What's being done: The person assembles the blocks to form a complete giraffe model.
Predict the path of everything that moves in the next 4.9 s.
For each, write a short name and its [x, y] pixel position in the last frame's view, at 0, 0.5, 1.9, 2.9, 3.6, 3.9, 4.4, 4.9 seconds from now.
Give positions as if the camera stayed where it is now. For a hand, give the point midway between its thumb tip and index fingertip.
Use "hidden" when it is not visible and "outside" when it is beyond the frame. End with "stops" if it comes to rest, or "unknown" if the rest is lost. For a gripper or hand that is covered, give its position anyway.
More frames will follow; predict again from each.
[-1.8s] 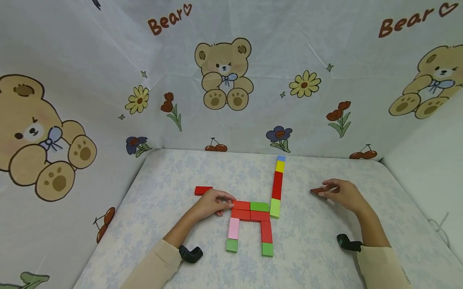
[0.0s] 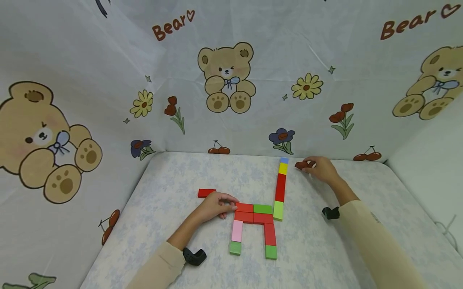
right hand: [307, 166] [300, 164] [299, 163] [290, 159] [287, 162] [295, 162] [300, 164] [305, 161]

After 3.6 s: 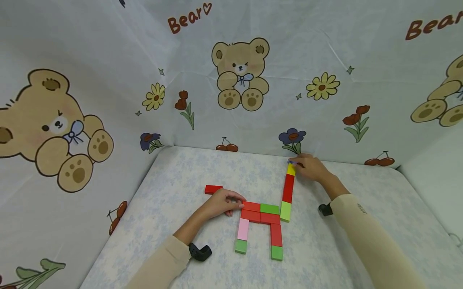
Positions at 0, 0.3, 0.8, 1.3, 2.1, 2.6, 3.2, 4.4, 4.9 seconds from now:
left hand: [248, 205] [248, 206] [248, 206] [248, 206] [248, 206] [248, 206] [248, 206] [228, 188] [220, 191]
right hand: [297, 163] [305, 163] [310, 166] [316, 162] [314, 184] [301, 201] [288, 218] [285, 222] [285, 222]

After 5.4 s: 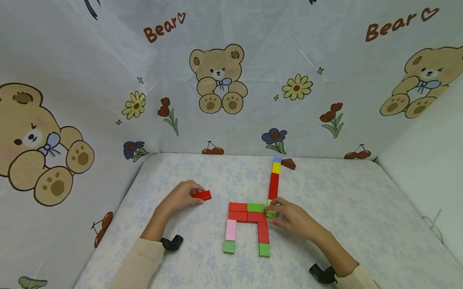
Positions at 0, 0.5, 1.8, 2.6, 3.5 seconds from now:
red rectangular block: [202, 196] [210, 201] [219, 207] stops
left hand: [206, 198] [215, 203] [225, 210] [225, 210] [220, 199]

